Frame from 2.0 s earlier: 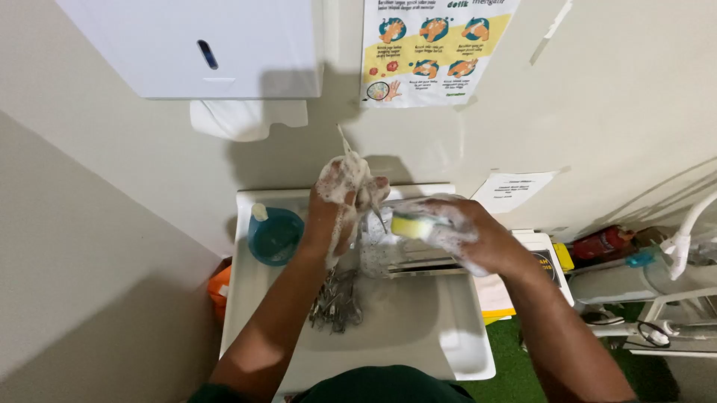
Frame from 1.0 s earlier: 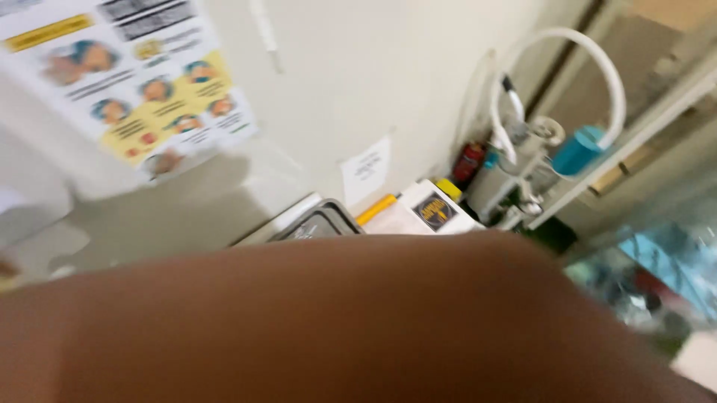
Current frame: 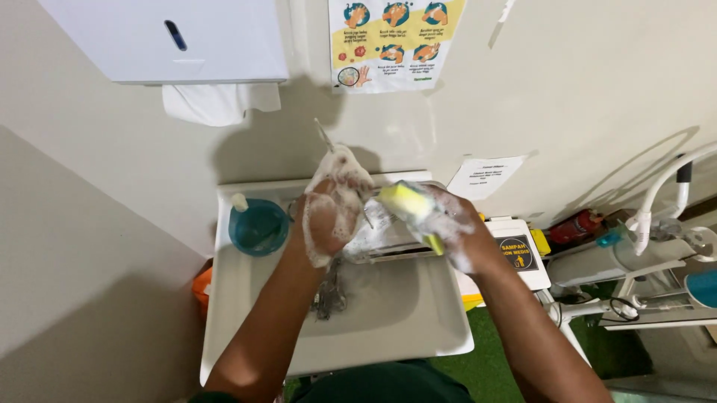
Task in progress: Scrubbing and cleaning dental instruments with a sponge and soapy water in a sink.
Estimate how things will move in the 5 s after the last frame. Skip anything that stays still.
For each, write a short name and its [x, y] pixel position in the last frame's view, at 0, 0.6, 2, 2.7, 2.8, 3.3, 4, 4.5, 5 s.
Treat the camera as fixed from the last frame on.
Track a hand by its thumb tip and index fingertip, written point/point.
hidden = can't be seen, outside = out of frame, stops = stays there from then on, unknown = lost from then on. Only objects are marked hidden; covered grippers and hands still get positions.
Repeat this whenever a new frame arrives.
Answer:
yellow and green sponge: [412, 208] [393, 243] [395, 235] [376, 228] [385, 215] [436, 190] [460, 217] [493, 232] [489, 231]
thin metal dental instrument: [344, 170] [355, 172] [377, 190] [382, 207] [387, 206] [327, 267] hidden hidden hidden
pile of metal dental instruments: [329, 293] [329, 293] [329, 293] [329, 293] [329, 293] [329, 293] [312, 263] [310, 265] [307, 273]
left hand: [331, 168]/[350, 163] [346, 170]/[361, 167] [361, 221]/[358, 197] [362, 250]/[357, 227] [358, 253]/[357, 231] [327, 286]/[323, 279] [330, 285]/[307, 274] [344, 283]/[322, 269] [326, 291]/[314, 280]
right hand: [415, 221]/[405, 197] [401, 262]/[383, 228] [390, 236]/[385, 215] [394, 257]/[389, 230] [397, 243]/[391, 220] [433, 205]/[443, 183] [457, 229]/[469, 211] [491, 245]/[502, 227] [485, 243]/[497, 226]

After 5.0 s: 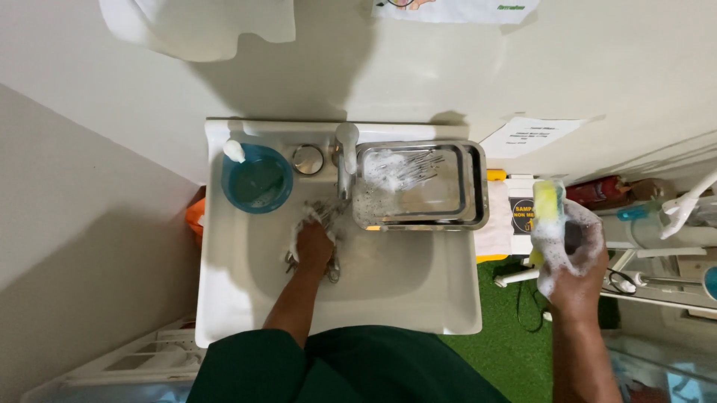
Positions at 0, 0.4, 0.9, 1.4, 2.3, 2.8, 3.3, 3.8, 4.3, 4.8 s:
yellow and green sponge: [547, 216] [543, 217] [412, 207] [363, 199] [394, 201] [416, 198] [441, 227] [447, 222] [455, 220] [457, 237]
thin metal dental instrument: hidden hidden hidden hidden hidden hidden hidden [392, 181] [403, 184] [403, 159]
pile of metal dental instruments: [315, 238] [309, 244] [306, 243] [316, 245] [328, 234] [329, 237] [340, 248] stops
left hand: [329, 241]/[315, 227] [329, 237]/[319, 228] [327, 233]/[321, 231] [333, 239]/[310, 234] [328, 253]/[309, 239] [342, 246]/[317, 234] [375, 205]/[376, 199] [384, 204]/[384, 199] [410, 198]/[415, 188] [406, 184]/[404, 159]
right hand: [539, 231]/[558, 212] [536, 234]/[555, 212] [411, 226]/[419, 199] [367, 215]/[369, 181] [393, 218]/[397, 193] [416, 213]/[421, 182] [443, 234]/[452, 215] [450, 232]/[458, 212] [454, 228]/[466, 210] [447, 232]/[456, 210]

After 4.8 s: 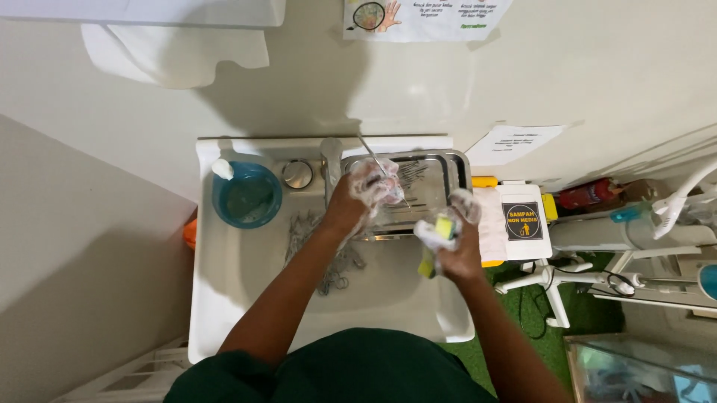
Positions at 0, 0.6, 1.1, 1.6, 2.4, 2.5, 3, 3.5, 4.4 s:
yellow and green sponge: [437, 240] [428, 226] [433, 225] [426, 227] [419, 234] [418, 238] [443, 226] [411, 194] [411, 227]
thin metal dental instrument: [380, 167] [375, 175] [376, 174] [377, 172] [383, 168] [378, 168] [364, 175] [383, 199] [387, 202]
left hand: [384, 190]/[381, 166] [382, 184]/[383, 168] [382, 186]/[382, 168] [386, 189]/[387, 172] [391, 188]/[388, 175] [386, 185]/[382, 172] [370, 187]/[367, 170] [392, 230]/[396, 210] [353, 203]/[354, 183]
right hand: [427, 235]/[435, 214] [420, 220]/[429, 199] [429, 225]/[441, 189] [423, 231]/[426, 197] [423, 242]/[422, 203] [415, 239]/[419, 206] [497, 197]/[459, 194] [386, 212]/[389, 204] [418, 190]/[410, 179]

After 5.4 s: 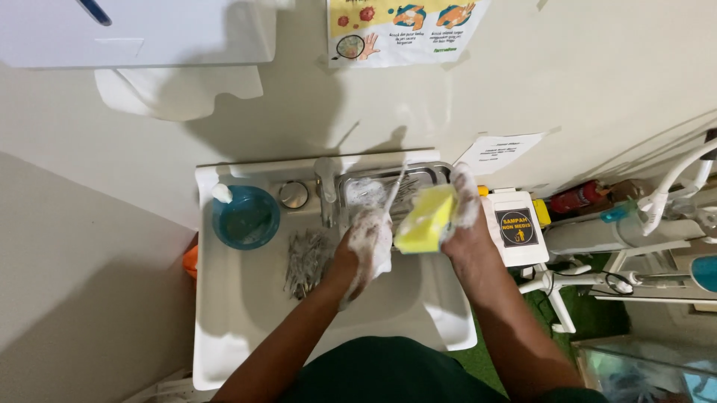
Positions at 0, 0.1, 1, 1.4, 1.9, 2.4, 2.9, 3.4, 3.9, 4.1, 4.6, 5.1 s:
yellow and green sponge: [427, 219] [424, 219] [436, 193] [418, 195] [451, 185] [424, 184] [398, 222] [389, 199] [415, 210] [424, 240] [436, 212] [429, 223]
thin metal dental instrument: [389, 204] [387, 200] [386, 210] [390, 216] [394, 202] [391, 208] [381, 197] [364, 178] [371, 184] [377, 185] [386, 193] [369, 203]
left hand: [334, 228]/[341, 221] [337, 229]/[344, 222] [385, 231]/[397, 236] [392, 248]/[395, 247] [383, 245]/[394, 235] [378, 244]/[387, 226] [386, 233]/[393, 227] [369, 180]/[383, 168] [354, 160]/[375, 166] [366, 158]/[391, 179] [358, 160]/[383, 165] [364, 184]/[376, 181]
right hand: [469, 186]/[446, 180] [461, 179]/[438, 181] [419, 206]/[429, 185] [408, 205]/[416, 176] [449, 193]/[467, 169] [412, 209]/[419, 183] [392, 231]/[394, 193] [397, 232]/[399, 187] [417, 216]/[419, 181] [427, 224]/[414, 197] [411, 242]/[414, 203] [425, 243]/[425, 203]

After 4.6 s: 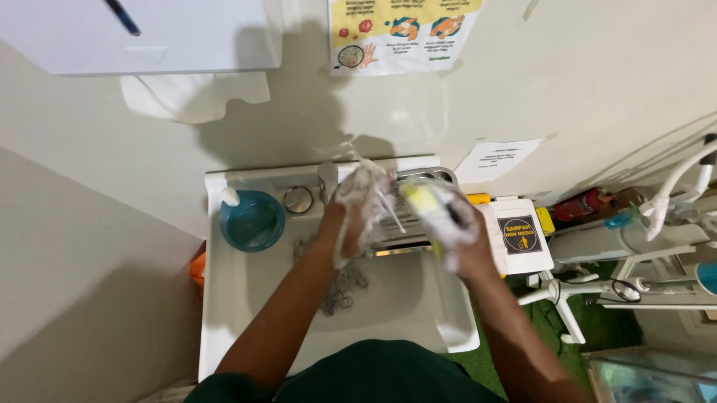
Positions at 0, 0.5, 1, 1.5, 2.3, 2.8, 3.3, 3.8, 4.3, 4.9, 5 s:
yellow and green sponge: [427, 209] [420, 219] [414, 209] [401, 200] [434, 221] [456, 230] [490, 219] [491, 208] [494, 215] [490, 215] [487, 215]
thin metal dental instrument: [379, 191] [363, 203] [372, 208] [375, 218] [305, 266] hidden hidden hidden hidden hidden hidden
left hand: [351, 161]/[375, 166] [357, 185]/[369, 183] [337, 215]/[343, 207] [364, 233]/[365, 215] [311, 284]/[304, 283] [300, 287]/[297, 287] [370, 237]/[363, 212] [365, 224]/[367, 206] [378, 211]/[382, 195] [378, 224]/[379, 215] [374, 224]/[379, 203]
right hand: [404, 239]/[405, 202] [417, 238]/[415, 199] [418, 237]/[418, 200] [403, 229]/[392, 213] [433, 250]/[437, 223] [451, 250]/[459, 226] [487, 235]/[495, 211] [486, 226]/[497, 200] [489, 230]/[497, 206] [484, 229]/[492, 206] [482, 230]/[490, 207]

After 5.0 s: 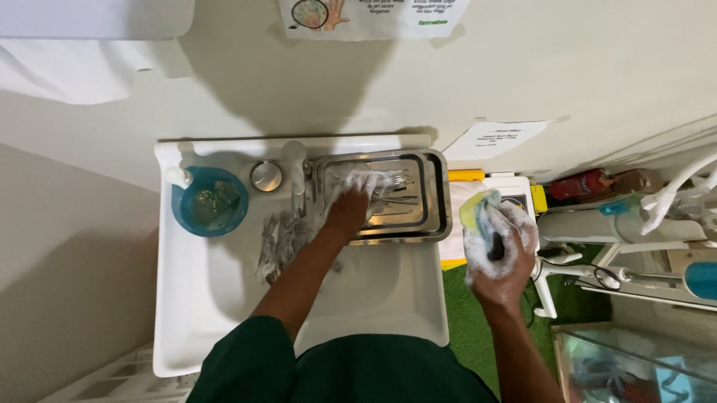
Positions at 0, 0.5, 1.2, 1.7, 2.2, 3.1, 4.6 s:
yellow and green sponge: [481, 218] [469, 222] [467, 217] [438, 205] [426, 204] [443, 185] [420, 197]
thin metal dental instrument: hidden [353, 188] [372, 188] [377, 189] [369, 205] [367, 227] [371, 230]
left hand: [359, 202]/[366, 179] [348, 222]/[354, 206] [371, 200]/[375, 182] [373, 205]/[384, 188] [352, 231]/[356, 198] [345, 244]/[366, 238] [353, 248]/[372, 244]
right hand: [473, 234]/[485, 209] [461, 239]/[473, 214] [458, 237]/[474, 203] [450, 204]/[459, 170] [444, 176]/[421, 168] [434, 214]/[434, 159] [416, 235]/[414, 189]

